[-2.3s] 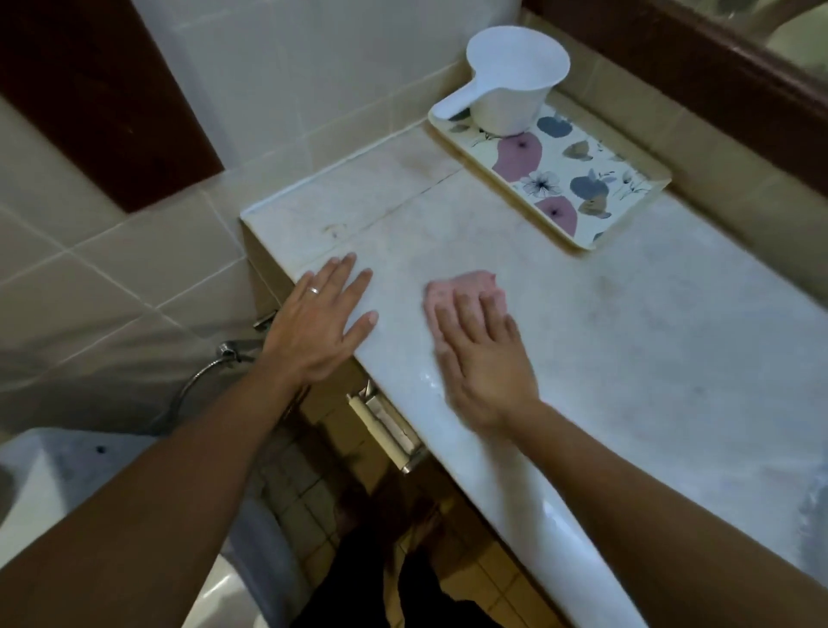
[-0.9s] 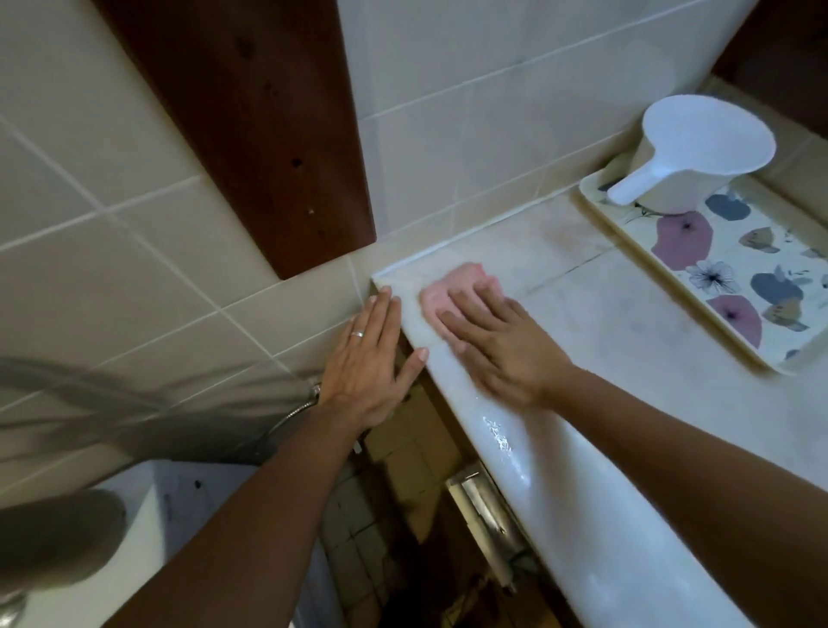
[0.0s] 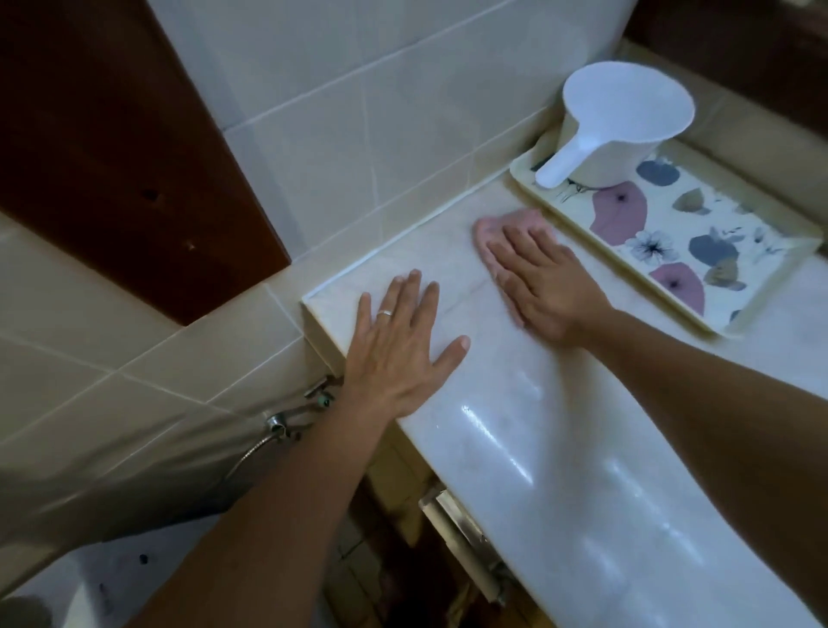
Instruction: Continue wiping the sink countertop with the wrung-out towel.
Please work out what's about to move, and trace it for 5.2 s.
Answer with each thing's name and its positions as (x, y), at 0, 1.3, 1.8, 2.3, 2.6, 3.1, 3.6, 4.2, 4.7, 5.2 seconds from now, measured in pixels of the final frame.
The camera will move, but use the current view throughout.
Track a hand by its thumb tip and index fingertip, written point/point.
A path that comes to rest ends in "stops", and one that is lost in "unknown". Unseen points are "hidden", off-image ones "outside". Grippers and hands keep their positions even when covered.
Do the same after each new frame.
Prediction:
small pink towel: (511, 246) (669, 460) outside outside outside outside outside hidden hidden hidden
left hand: (462, 335)/(430, 277) (534, 408)/(521, 334) (681, 571)/(676, 471) outside outside outside outside outside unknown
right hand: (509, 268)/(496, 237) (646, 523)/(641, 455) outside outside outside outside outside unknown

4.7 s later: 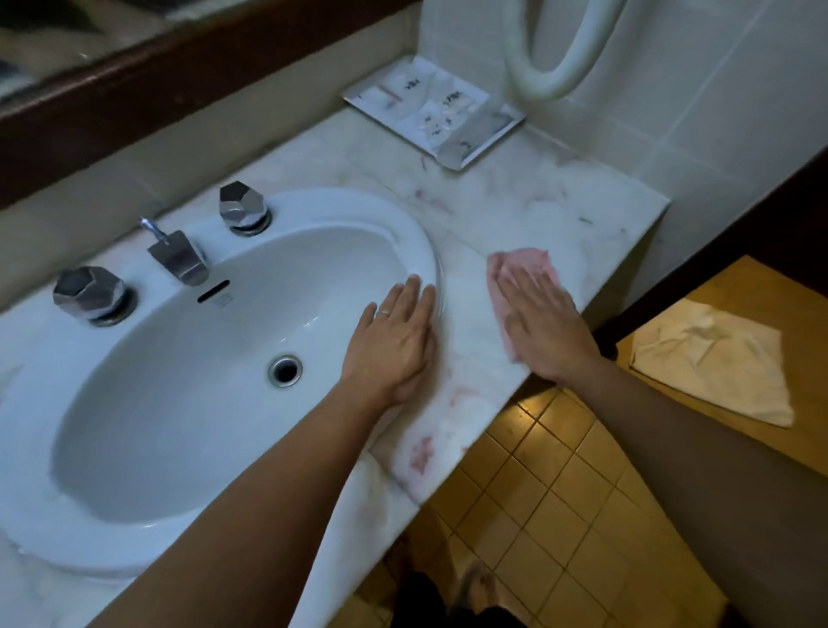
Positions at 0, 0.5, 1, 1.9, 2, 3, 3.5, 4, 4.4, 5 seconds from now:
small pink towel: (521, 282) (507, 246) (497, 237) (548, 215) (605, 181) (403, 178) (314, 148) (296, 169) (266, 171) (296, 171)
left hand: (429, 326)/(427, 282) (437, 300)/(424, 252) (453, 261)/(425, 232) (459, 245)/(417, 213) (462, 244)/(418, 213) (370, 201)/(337, 189) (338, 204)/(313, 193) (324, 215)/(289, 209) stops
right hand: (510, 307)/(504, 270) (486, 278)/(485, 243) (512, 276)/(487, 252) (562, 245)/(534, 221) (604, 203)/(586, 178) (405, 211)/(382, 191) (326, 164)/(297, 153) (328, 172)/(300, 180) (298, 167)/(275, 179) (324, 180)/(296, 186)

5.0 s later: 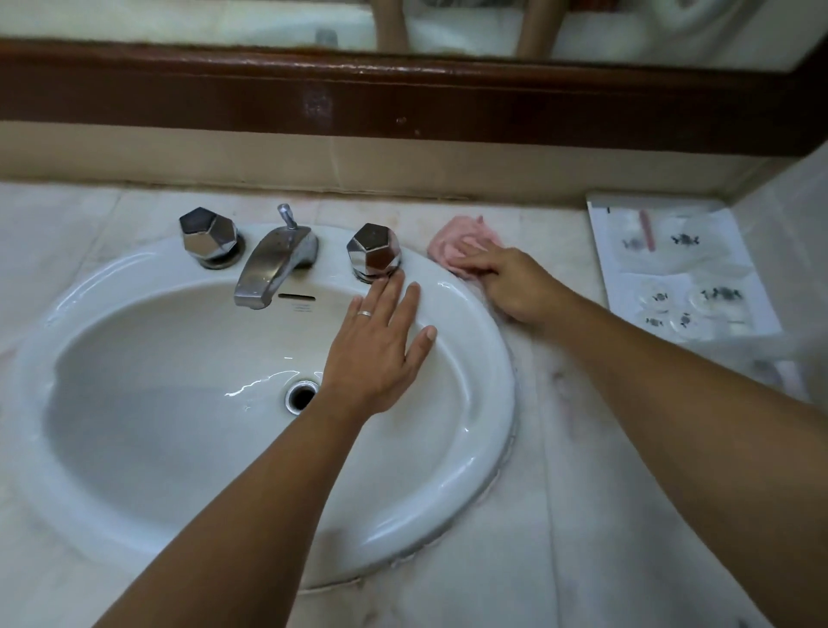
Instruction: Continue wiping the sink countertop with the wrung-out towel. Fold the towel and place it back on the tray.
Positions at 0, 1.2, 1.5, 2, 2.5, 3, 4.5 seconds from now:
small pink towel: (463, 246) (384, 619) outside outside outside outside outside
left hand: (427, 327)/(410, 283) (209, 588)/(219, 517) (76, 582)/(89, 528) outside outside outside outside
right hand: (482, 274)/(451, 258) outside/(351, 603) outside outside outside outside outside

